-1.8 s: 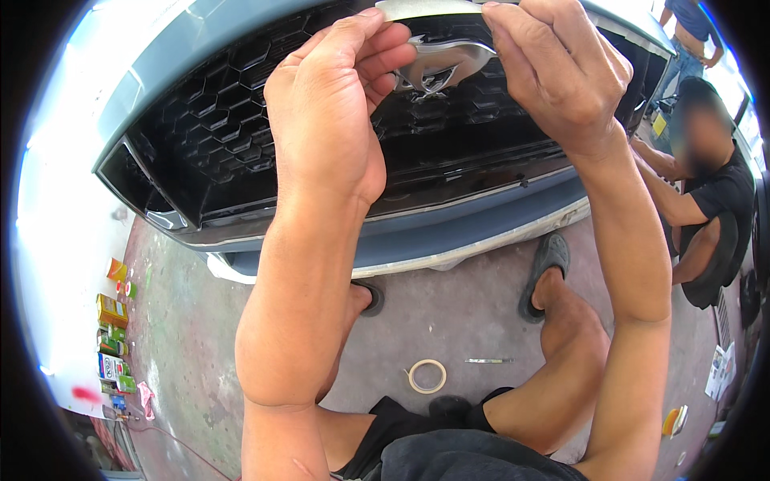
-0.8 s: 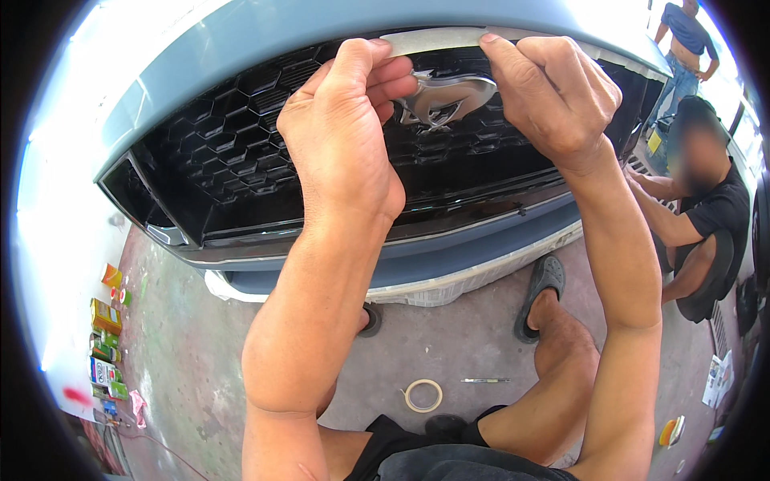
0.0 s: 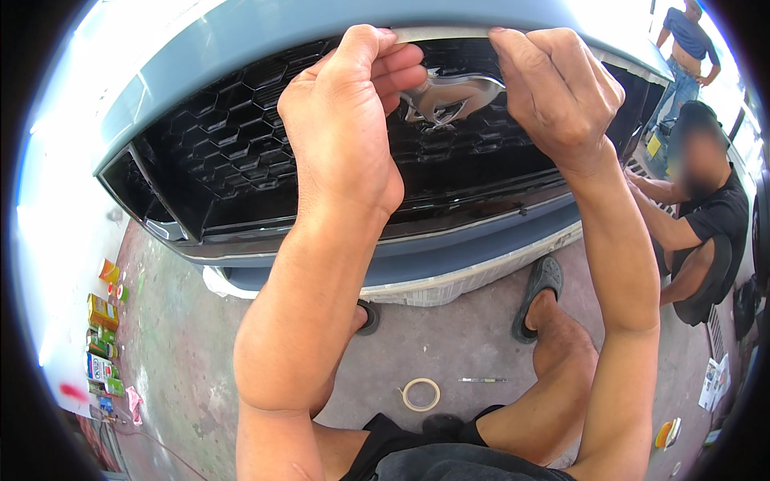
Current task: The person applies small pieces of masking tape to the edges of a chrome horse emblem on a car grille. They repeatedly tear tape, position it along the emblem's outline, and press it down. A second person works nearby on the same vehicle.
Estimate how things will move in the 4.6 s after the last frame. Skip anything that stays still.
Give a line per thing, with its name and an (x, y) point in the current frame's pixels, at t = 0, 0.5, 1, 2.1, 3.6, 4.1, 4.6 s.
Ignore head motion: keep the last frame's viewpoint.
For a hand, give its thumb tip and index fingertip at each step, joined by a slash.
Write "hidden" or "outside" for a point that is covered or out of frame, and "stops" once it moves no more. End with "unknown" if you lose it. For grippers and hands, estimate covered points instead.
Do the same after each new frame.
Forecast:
left hand: (383, 31)/(400, 40) (383, 34)/(405, 42) (391, 39)/(412, 44) (395, 31)/(415, 36) (393, 35)/(410, 37) stops

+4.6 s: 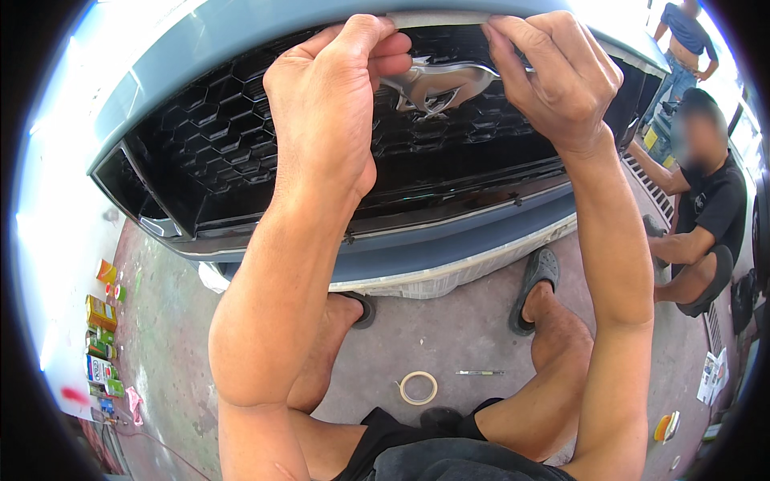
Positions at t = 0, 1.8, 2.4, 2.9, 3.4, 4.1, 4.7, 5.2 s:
right hand: (490, 29)/(496, 19) (402, 21)/(405, 35) (451, 19)/(452, 28) (509, 27)/(501, 36) (480, 23)/(479, 35) (413, 17)/(412, 33) (458, 14)/(471, 28) (523, 43)/(509, 50)

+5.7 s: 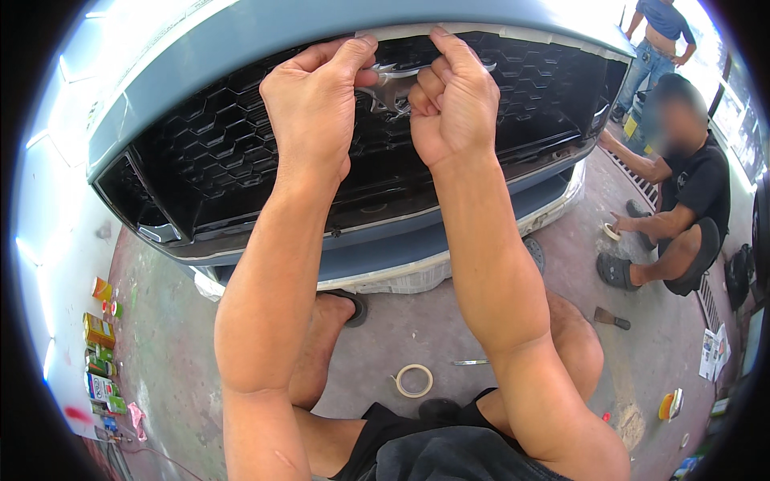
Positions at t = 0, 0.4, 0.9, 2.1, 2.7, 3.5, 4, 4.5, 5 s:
left hand: (368, 37)/(370, 42) (359, 39)/(362, 45) (206, 240)/(212, 231) (301, 334)/(292, 336) (305, 334)/(302, 337) (303, 334)/(303, 337) (301, 332)/(300, 336) stops
right hand: (440, 31)/(439, 42) (449, 33)/(436, 37) (391, 162)/(417, 152) (338, 181)/(387, 132) (379, 183)/(420, 106) (353, 173)/(384, 122) (328, 253)/(366, 200) (355, 185)/(410, 135) (359, 176)/(415, 119)

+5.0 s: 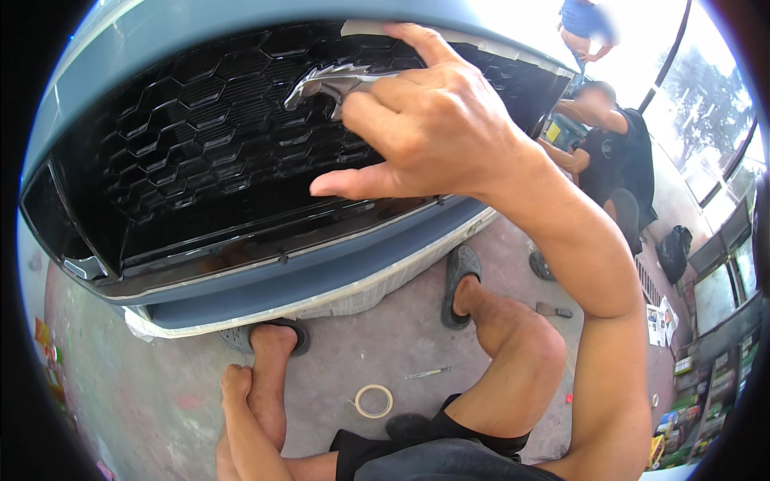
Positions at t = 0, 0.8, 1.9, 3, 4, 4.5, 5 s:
left hand: (244, 369)/(239, 370) (242, 370)/(238, 370) (377, 39)/(371, 42) (405, 44)/(394, 47) (274, 386)/(237, 386) (278, 397)/(239, 391) (275, 400)/(237, 393)
right hand: (326, 194)/(387, 128) (413, 230)/(470, 189) (438, 288)/(454, 287) (432, 285)/(451, 284) (454, 275)/(451, 280) (487, 269)/(483, 291) (487, 261)/(485, 283)

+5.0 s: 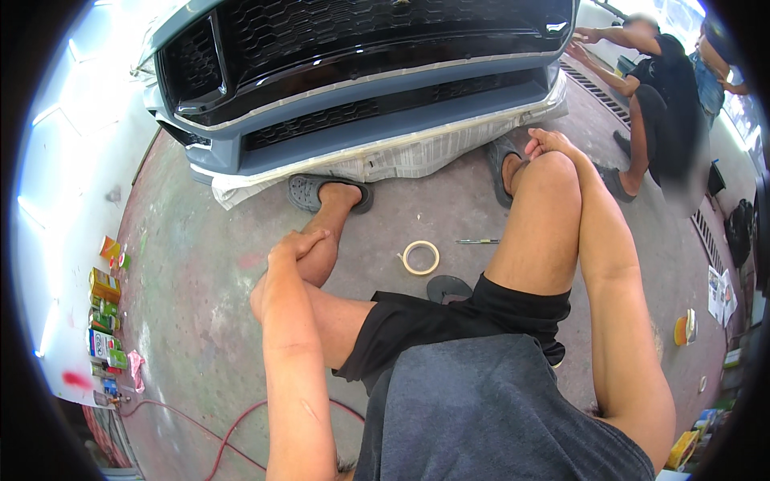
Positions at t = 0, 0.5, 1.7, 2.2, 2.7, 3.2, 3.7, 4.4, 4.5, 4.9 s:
masking tape roll: (420, 257) (420, 257) (420, 257) (423, 259) (384, 187) (366, 155) (377, 145) (401, 134) (402, 136) (425, 137)
masking tape strip: hidden hidden hidden hidden hidden hidden hidden (366, 153) (365, 153) (351, 142)
right hand: (529, 129)/(530, 151) (524, 130)/(526, 151) (476, 146)/(488, 152) (418, 200)/(424, 198) (419, 157)/(402, 152) (407, 174)/(375, 151) (401, 167)/(367, 142) (394, 155)/(379, 154) (394, 158)/(377, 154) (385, 152)/(376, 163)

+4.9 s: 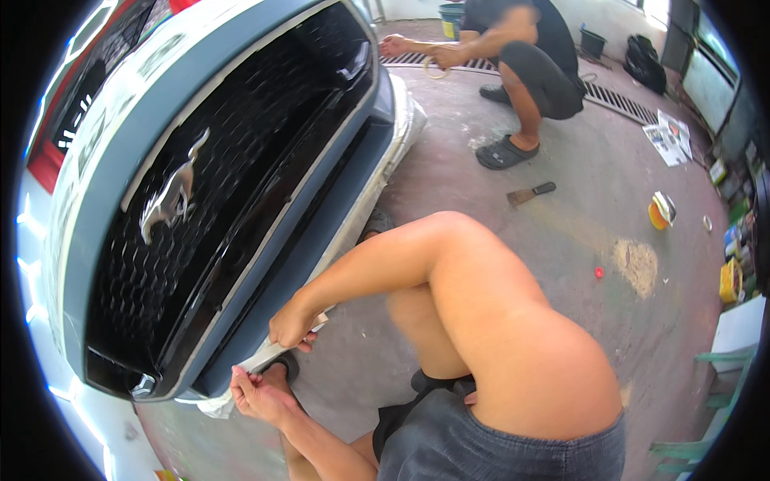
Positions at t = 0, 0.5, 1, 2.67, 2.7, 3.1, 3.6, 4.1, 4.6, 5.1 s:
masking tape roll: (308, 325) (298, 322) (293, 339) (371, 351) (374, 355) (358, 377) stops
masking tape strip: (262, 357) (238, 357) (227, 371) (188, 382) (186, 381) (172, 326) (180, 320) (115, 257) (118, 256) (117, 234)
left hand: (232, 370)/(242, 375) (244, 352)/(216, 362) (247, 354)/(207, 372) (175, 389)/(166, 377) (174, 389)/(167, 373) (172, 345)/(164, 339) (164, 339)/(167, 331) (96, 290)/(102, 275) (98, 290)/(104, 277) (99, 278)/(101, 264)
right hand: (292, 345)/(293, 353) (277, 340)/(273, 347) (262, 355)/(272, 360) (380, 373)/(362, 371) (384, 378)/(363, 374) (260, 348)/(244, 348) (207, 302)/(197, 305) (141, 216)/(132, 219) (151, 208)/(135, 226) (157, 190)/(137, 205)

